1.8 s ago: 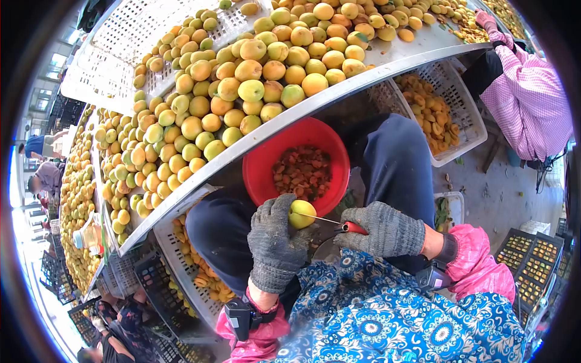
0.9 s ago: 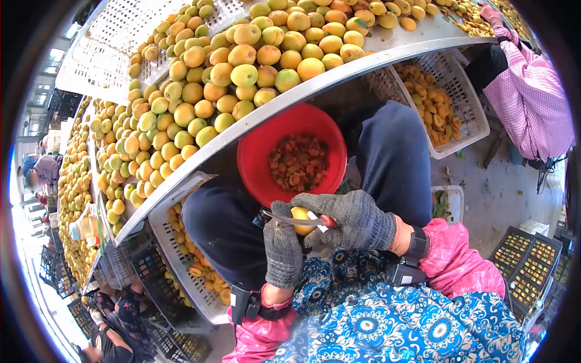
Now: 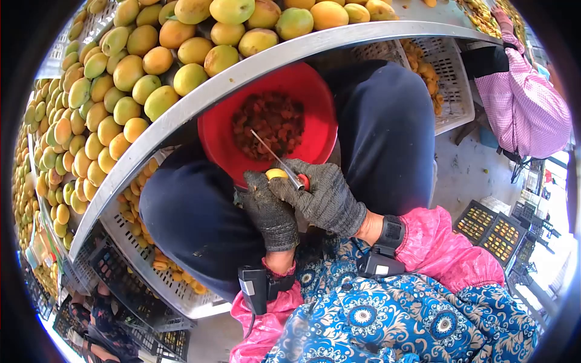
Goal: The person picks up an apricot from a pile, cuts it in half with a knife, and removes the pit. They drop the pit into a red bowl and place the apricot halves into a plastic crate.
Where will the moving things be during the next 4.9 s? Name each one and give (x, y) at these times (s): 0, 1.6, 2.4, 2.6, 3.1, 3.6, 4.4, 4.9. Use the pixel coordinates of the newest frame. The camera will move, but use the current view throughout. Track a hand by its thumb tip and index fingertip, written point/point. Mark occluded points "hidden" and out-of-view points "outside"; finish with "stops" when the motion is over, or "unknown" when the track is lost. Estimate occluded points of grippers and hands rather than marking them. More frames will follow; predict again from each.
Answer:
red-handled curved knife: (283, 165) (155, 229) (368, 128) (378, 120) (388, 135) (370, 129) (379, 111) (423, 77)
yellow-green apricot: (277, 176) (273, 262) (313, 246) (316, 240) (313, 242) (322, 235) (287, 194) (256, 162)
left hand: (252, 174)/(270, 182) (222, 257)/(275, 240) (333, 234)/(304, 204) (342, 228)/(315, 196) (283, 221)/(311, 214) (326, 214)/(309, 201) (258, 177)/(291, 166) (193, 163)/(259, 133)
right hand: (275, 190)/(280, 171) (148, 321)/(157, 290) (312, 166)/(293, 188) (328, 152)/(309, 176) (339, 173)/(310, 192) (335, 143)/(318, 172) (350, 116)/(332, 144) (368, 62)/(346, 71)

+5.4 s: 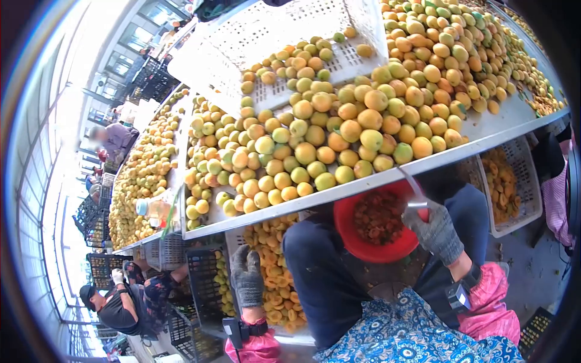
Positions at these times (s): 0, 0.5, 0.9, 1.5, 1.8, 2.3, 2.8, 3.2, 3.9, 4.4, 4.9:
red-handled curved knife: (418, 195) (404, 188) (386, 195) (374, 230) (384, 238) (385, 246) (386, 250) (392, 249) (391, 266) (424, 232) (408, 249)
orange-yellow apricot: hidden hidden (250, 167) (351, 219) (375, 233) (368, 240) (372, 244) (365, 245) (390, 266) (384, 265) (373, 278)
left hand: (246, 251)/(245, 248) (244, 157)/(233, 151) (236, 165)/(253, 167) (322, 218)/(358, 208) (356, 233)/(374, 219) (382, 250)/(370, 223) (391, 258)/(368, 228) (376, 256)/(363, 233) (377, 254)/(388, 259) (360, 257)/(384, 252) (350, 268)/(376, 260)
right hand: (405, 214)/(408, 211) (406, 198)/(405, 202) (387, 211)/(385, 210) (375, 248)/(379, 227) (383, 258)/(388, 227) (392, 264)/(398, 248) (392, 272)/(399, 252) (400, 270)/(403, 255) (386, 285)/(390, 256) (400, 252)/(392, 251) (380, 276)/(381, 262)

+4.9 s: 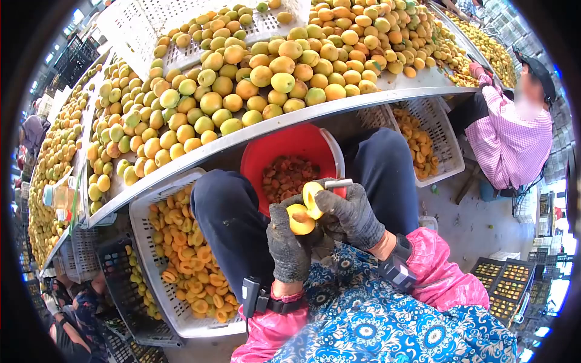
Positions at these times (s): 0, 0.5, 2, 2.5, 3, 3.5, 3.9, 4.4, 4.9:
red-handled curved knife: (339, 170) (263, 157) (301, 148) (327, 130) (276, 164) (298, 156) (302, 134) (292, 119) (313, 140)
orange-yellow apricot: (302, 215) (272, 239) (292, 166) (280, 166) (261, 190) hidden hidden hidden hidden
pale yellow-green apricot: hidden hidden hidden hidden hidden hidden (168, 102) (202, 107) (297, 132)
left hand: (273, 206)/(300, 197) (241, 223)/(282, 221) (274, 141)/(292, 150) (263, 144)/(297, 140) (231, 162)/(261, 164) (144, 162)/(145, 164) (170, 100)/(161, 103) (190, 106)/(205, 108) (279, 134)/(306, 126)
right hand: (312, 205)/(308, 193) (261, 187)/(249, 192) (303, 169)/(296, 144) (323, 156)/(313, 135) (281, 187)/(269, 166) (304, 170)/(307, 159) (308, 148)/(309, 138) (302, 138)/(297, 133) (320, 166)/(314, 134)

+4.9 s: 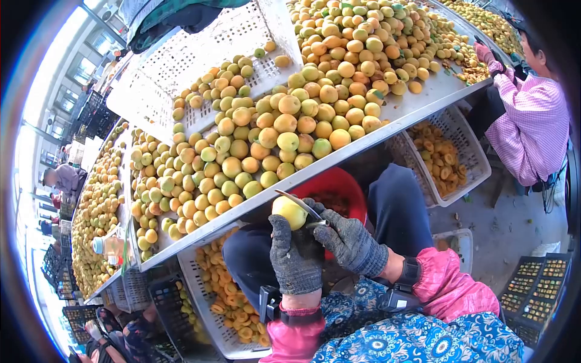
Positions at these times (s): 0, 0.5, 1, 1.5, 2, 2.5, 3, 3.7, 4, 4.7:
red-handled curved knife: (309, 211) (339, 228) (338, 237) (331, 228) (332, 212) (326, 262) (320, 254) (320, 251) (317, 243) (343, 211)
pale yellow-green apricot: (289, 212) (320, 227) (319, 235) (313, 219) (307, 225) (326, 257) (323, 253) (322, 251) (319, 247) (325, 250)
left hand: (272, 220)/(299, 201) (330, 235)/(316, 212) (326, 245)/(319, 219) (324, 228)/(308, 215) (318, 233)/(299, 218) (320, 244)/(328, 250) (301, 243)/(317, 243) (305, 239)/(324, 245) (302, 241)/(315, 243) (303, 234)/(323, 229)
right hand: (314, 234)/(310, 203) (347, 249)/(345, 234) (346, 245)/(353, 234) (339, 245)/(341, 229) (342, 243)/(336, 230) (333, 274)/(324, 242) (322, 263)/(323, 242) (320, 263)/(320, 240) (314, 257)/(319, 237) (325, 236)/(326, 229)

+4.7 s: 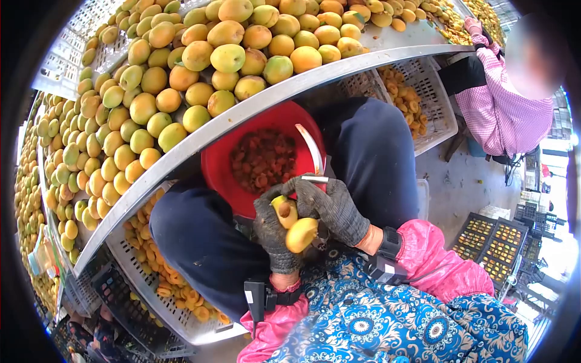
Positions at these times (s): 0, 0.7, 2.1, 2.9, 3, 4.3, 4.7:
red-handled curved knife: (316, 163) (323, 194) (292, 127) (262, 95) (261, 91) (288, 171) (259, 214)
pale yellow-green apricot: (292, 222) (289, 230) (309, 247) (295, 218) (293, 217) (258, 241) (214, 310)
left hand: (256, 200)/(282, 189) (259, 221)/(276, 209) (323, 232)/(297, 207) (267, 185)/(297, 174) (267, 187)/(296, 175) (226, 228)/(246, 197) (182, 309)/(196, 279)
right hand: (292, 203)/(289, 190) (314, 201)/(305, 223) (286, 137)/(275, 184) (258, 104)/(257, 148) (256, 106)/(250, 144) (278, 219)/(275, 195) (251, 256)/(248, 248)

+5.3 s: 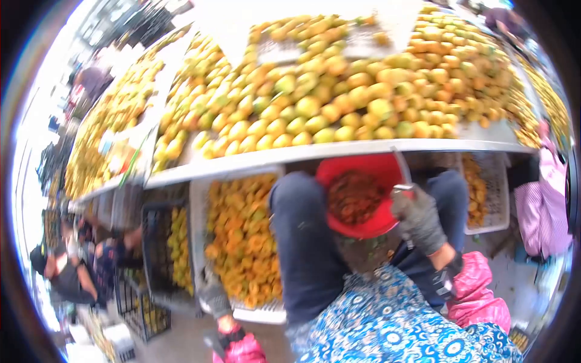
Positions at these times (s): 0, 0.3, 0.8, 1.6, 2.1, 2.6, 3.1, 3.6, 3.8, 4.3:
red-handled curved knife: (404, 180) (423, 171) (440, 160) (428, 150) (416, 193) (422, 216) (410, 224) (413, 212) (399, 216) (434, 203)
large yellow-green apricot: (379, 109) (379, 109) (380, 109) (399, 173) (396, 189) (405, 209) (391, 222) (404, 209) (393, 212) (379, 209)
left hand: (209, 264)/(208, 265) (275, 160)/(274, 157) (392, 105)/(373, 109) (413, 172)/(404, 168) (405, 192)/(413, 186) (427, 221)/(411, 192) (402, 236)/(406, 205) (425, 215)/(412, 201) (413, 222)/(401, 197) (398, 219)/(386, 198)
right hand: (399, 197)/(397, 195) (427, 175)/(410, 182) (444, 169)/(429, 173) (428, 177)/(427, 156) (418, 216)/(416, 190) (427, 241)/(419, 229) (417, 237)/(416, 229) (415, 238)/(419, 218) (407, 237)/(409, 218) (431, 232)/(429, 225)

